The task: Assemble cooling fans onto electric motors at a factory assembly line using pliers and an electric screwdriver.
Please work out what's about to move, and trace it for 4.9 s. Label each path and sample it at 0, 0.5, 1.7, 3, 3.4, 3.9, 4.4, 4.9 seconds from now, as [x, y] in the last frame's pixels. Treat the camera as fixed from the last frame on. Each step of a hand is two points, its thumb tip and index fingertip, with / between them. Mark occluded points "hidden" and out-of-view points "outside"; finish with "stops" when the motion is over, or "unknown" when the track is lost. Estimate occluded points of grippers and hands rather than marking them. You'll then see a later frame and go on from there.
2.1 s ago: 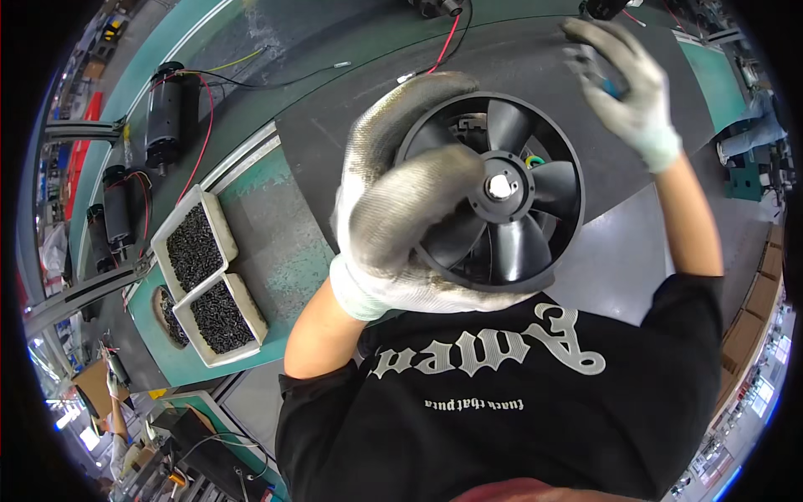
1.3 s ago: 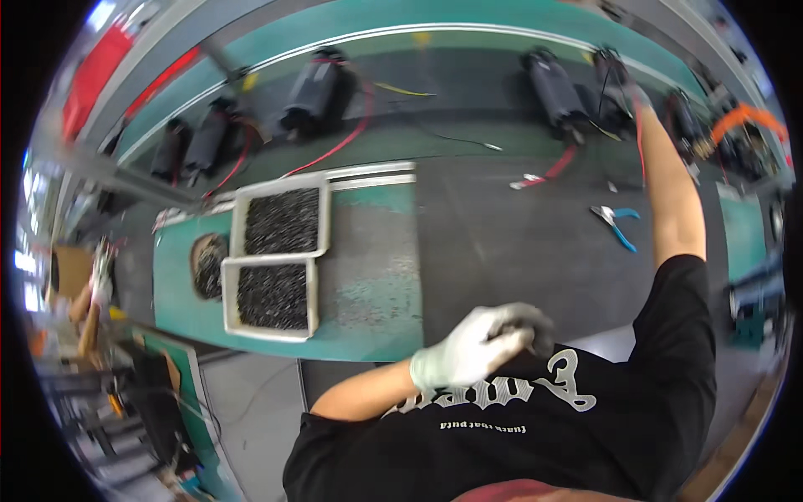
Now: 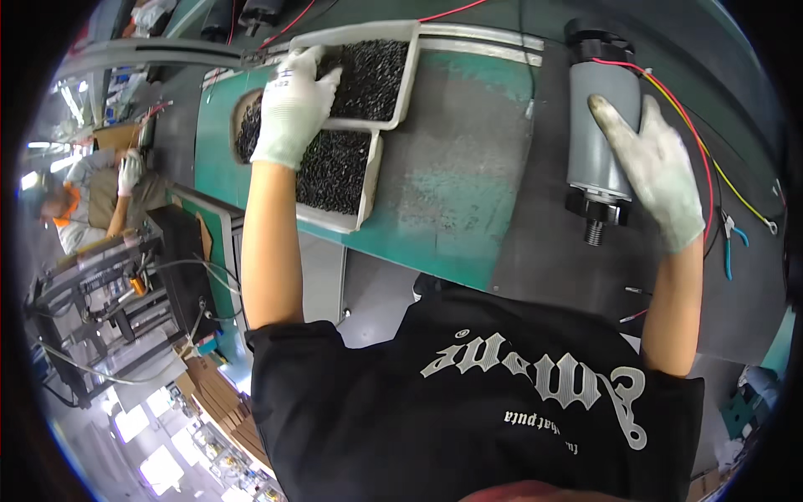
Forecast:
grey cylindrical motor with black fan: [602, 128] [594, 131] [594, 131] [586, 148] [596, 155] [607, 129] [626, 136] [626, 136]
black power screwdriver: hidden hidden [715, 370] [700, 278] [688, 275] [717, 260] [737, 266] [737, 287]
small black screw: hidden hidden [617, 275] [595, 232] hidden hidden hidden hidden
left hand: [333, 67]/[319, 52] [319, 65]/[315, 45] [596, 250]/[623, 261] [563, 223]/[586, 217] [572, 237]/[579, 224] [587, 244]/[569, 221] [315, 131]/[301, 131] [313, 136]/[300, 137]

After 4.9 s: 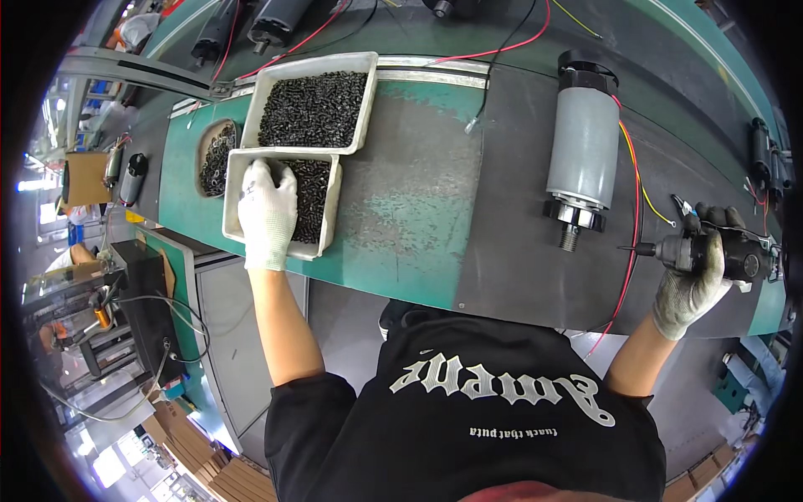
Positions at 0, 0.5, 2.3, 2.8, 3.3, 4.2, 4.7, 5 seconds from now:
blue-handled pliers: [688, 211] [688, 211] [688, 211] [688, 211] [688, 211] [668, 205] [688, 190] [691, 198]
black power screwdriver: [713, 256] [701, 261] [666, 256] [719, 237] [743, 227] stops
left hand: [284, 168]/[270, 169] [430, 187]/[439, 173] [561, 228]/[579, 242] [232, 193]/[221, 189] [224, 133]/[222, 122] [192, 146]/[194, 144] [199, 153]/[196, 142] [200, 155]/[197, 146]
right hand: [716, 242]/[727, 212] [731, 250]/[739, 214] [679, 241]/[694, 195] unknown

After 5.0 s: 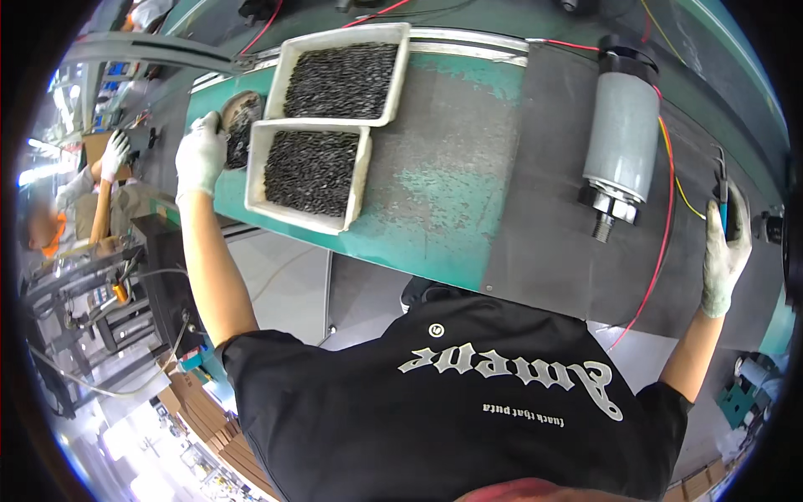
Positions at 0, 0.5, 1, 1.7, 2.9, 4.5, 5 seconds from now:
grey cylindrical motor with black fan: [621, 132] [621, 132] [621, 132] [621, 132] [624, 171] [682, 183] [719, 58]
blue-handled pliers: [723, 188] [713, 226] [716, 216] [709, 208] [757, 154] [700, 189] [700, 189]
small black retaining ring: hidden [628, 178] [641, 178] [647, 177] hidden hidden hidden
left hand: [218, 130]/[215, 121] [628, 171]/[619, 162] [632, 166]/[625, 160] [641, 161]/[635, 154] [689, 100]/[639, 45] [674, 242]/[735, 159] [414, 274]/[418, 245]
right hand: [715, 202]/[725, 181] [703, 228]/[713, 154] [713, 225]/[712, 151] [713, 219]/[708, 150] [749, 179]/[727, 141] [633, 207]/[641, 166] [715, 34]/[715, 31]

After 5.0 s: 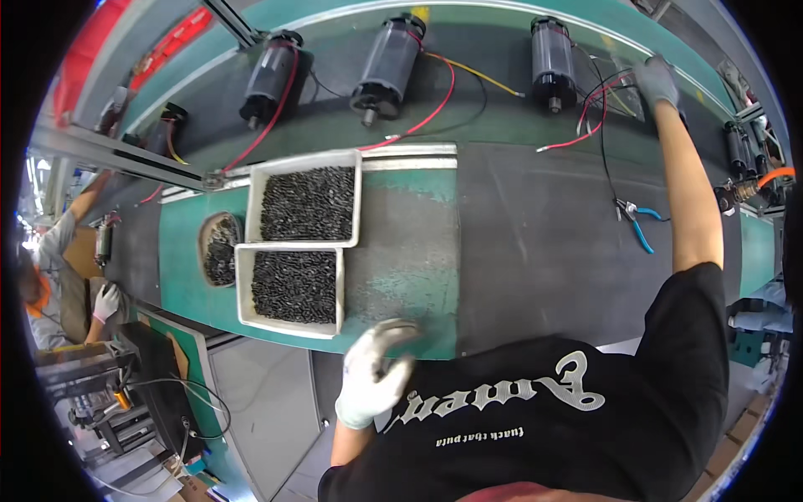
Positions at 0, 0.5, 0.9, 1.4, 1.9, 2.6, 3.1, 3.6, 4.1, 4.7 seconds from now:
grey cylindrical motor with black fan: [650, 85] [717, 150] [717, 150] [717, 150] [717, 150] [717, 150] hidden hidden hidden hidden
grey cylindrical motor with black fan: [552, 61] [557, 54] [572, 158] [582, 206] [582, 206] [582, 206] [582, 206] [586, 216] [589, 220] [578, 201]
black power screwdriver: [735, 195] [735, 195] [735, 195] [735, 195] [747, 251] [702, 325] [682, 306] [672, 284] [655, 285] [689, 265]
small black screw: hidden hidden hidden hidden hidden [613, 297] [592, 295] [596, 277] hidden hidden
left hand: [410, 356]/[409, 333] [490, 367]/[494, 346] [295, 189]/[283, 175] [283, 179]/[276, 166] [555, 261]/[582, 263] [600, 288]/[609, 289] [571, 274]/[579, 280] [579, 283]/[574, 277] [579, 277]/[579, 267] [571, 275]/[581, 281]
right hand: [644, 61]/[644, 56] [543, 52]/[540, 34] [573, 186]/[572, 134] [765, 282]/[770, 271] [758, 257]/[758, 220] [728, 331]/[740, 291] [702, 308]/[718, 262] [693, 285]/[706, 241] [660, 259]/[697, 221] [723, 255]/[721, 231]

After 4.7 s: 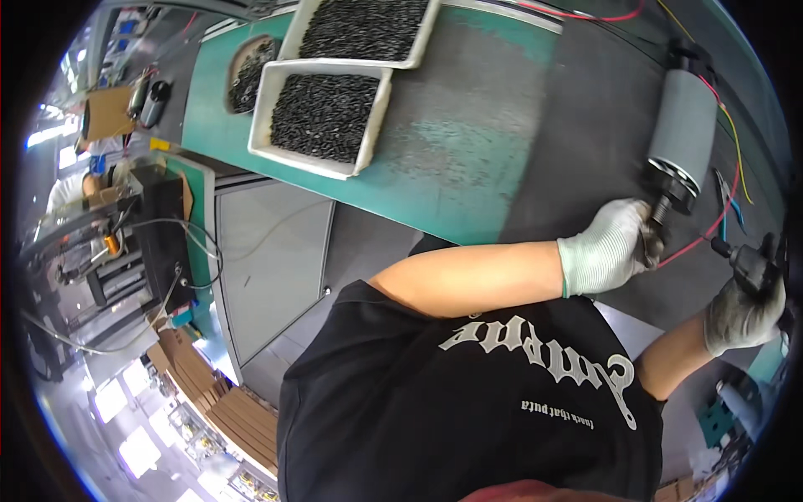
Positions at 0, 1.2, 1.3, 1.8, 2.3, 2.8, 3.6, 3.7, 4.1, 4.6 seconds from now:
grey cylindrical motor with black fan: [684, 125] [696, 143] [696, 143] [696, 143] [696, 143] [685, 154] [686, 146] [687, 149] [697, 144] [697, 144]
blue-handled pliers: [726, 198] [726, 198] [726, 198] [726, 198] [726, 198] [726, 198] [726, 198] [726, 198] [738, 218] [752, 302]
black power screwdriver: [760, 270] [756, 292] [763, 305] [762, 313] [754, 294] [752, 261] [774, 293] hidden hidden hidden
small black screw: hidden hidden hidden [672, 251] [678, 239] [670, 203] hidden hidden hidden hidden
left hand: [649, 208]/[658, 220] [511, 157]/[498, 115] [623, 196]/[632, 163] [671, 233]/[672, 243] [660, 228]/[659, 251] [655, 200]/[665, 209] [670, 236]/[656, 233] [664, 232]/[652, 219] [509, 175]/[503, 160] [231, 79]/[227, 75]

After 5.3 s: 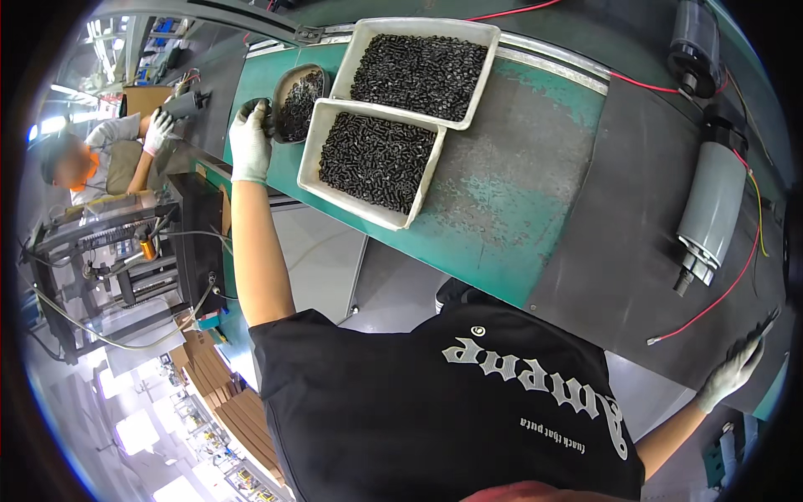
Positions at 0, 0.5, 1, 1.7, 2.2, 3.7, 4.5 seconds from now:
grey cylindrical motor with black fan: [713, 198] [713, 198] [713, 198] [713, 198] [697, 193] [676, 308] hidden
blue-handled pliers: [758, 336] [742, 277] [767, 270] [751, 247] [761, 186] [744, 282] [744, 282]
small black retaining ring: hidden [723, 222] [738, 211] [729, 205] hidden hidden hidden
left hand: [264, 106]/[267, 107] [713, 185]/[707, 175] [734, 201]/[731, 187] [732, 190]/[728, 183] [741, 146]/[692, 86] [688, 410]/[754, 377] [487, 255]/[503, 242]
right hand: [755, 342]/[757, 334] [732, 285]/[760, 241] [759, 292]/[786, 237] [750, 275]/[770, 229] [758, 208]/[747, 183] [661, 346]/[713, 289] unknown

